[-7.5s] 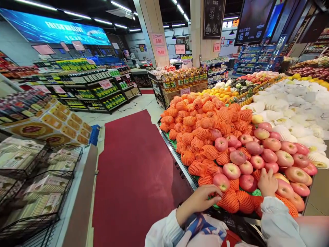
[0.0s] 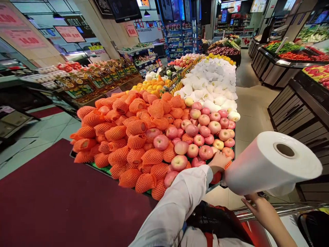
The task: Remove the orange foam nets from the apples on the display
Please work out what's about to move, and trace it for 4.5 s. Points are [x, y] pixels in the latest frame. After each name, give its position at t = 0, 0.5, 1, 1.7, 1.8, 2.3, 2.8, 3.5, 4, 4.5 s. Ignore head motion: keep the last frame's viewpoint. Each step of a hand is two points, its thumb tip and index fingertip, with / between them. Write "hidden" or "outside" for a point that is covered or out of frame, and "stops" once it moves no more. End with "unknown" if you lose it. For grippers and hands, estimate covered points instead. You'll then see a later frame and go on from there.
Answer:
red apple: [227, 165] [204, 156] [180, 165] [190, 168] [191, 172] [203, 170] [207, 188] [210, 183] stops
orange foam net: [227, 165] [203, 156] [176, 166] [189, 167] [186, 166] [186, 162] [210, 168] stops
left hand: [225, 166]/[229, 161] [213, 164]/[201, 145] [186, 169]/[178, 156] [188, 169]/[191, 164] [183, 163]/[185, 164] [182, 158]/[182, 159] [220, 166]/[220, 155] [221, 155]/[215, 151] [215, 164]/[215, 152] [209, 149]/[210, 150]
right hand: [243, 200]/[242, 202] [222, 193]/[213, 186] [187, 169]/[189, 159] [188, 176]/[196, 165] [185, 179]/[197, 164] [200, 173]/[211, 164] [201, 198]/[211, 179] [204, 192]/[214, 175] [203, 191]/[212, 174] [201, 193]/[211, 175]

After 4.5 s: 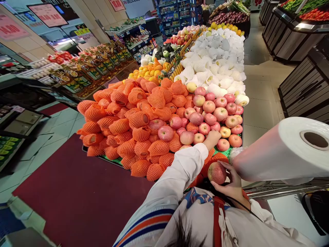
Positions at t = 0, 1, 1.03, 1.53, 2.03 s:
red apple: [217, 173] [216, 172] [216, 172] [222, 163] hidden
pink apple: [213, 136] [219, 140] [218, 140] hidden hidden
left hand: [216, 137]/[216, 138] [219, 145]/[221, 138] [219, 146]/[221, 137] [222, 147]/[218, 137] [185, 162]/[193, 156]
right hand: [211, 181]/[220, 164] [211, 179]/[219, 162] [211, 179]/[219, 162] [216, 166]/[225, 154] unknown

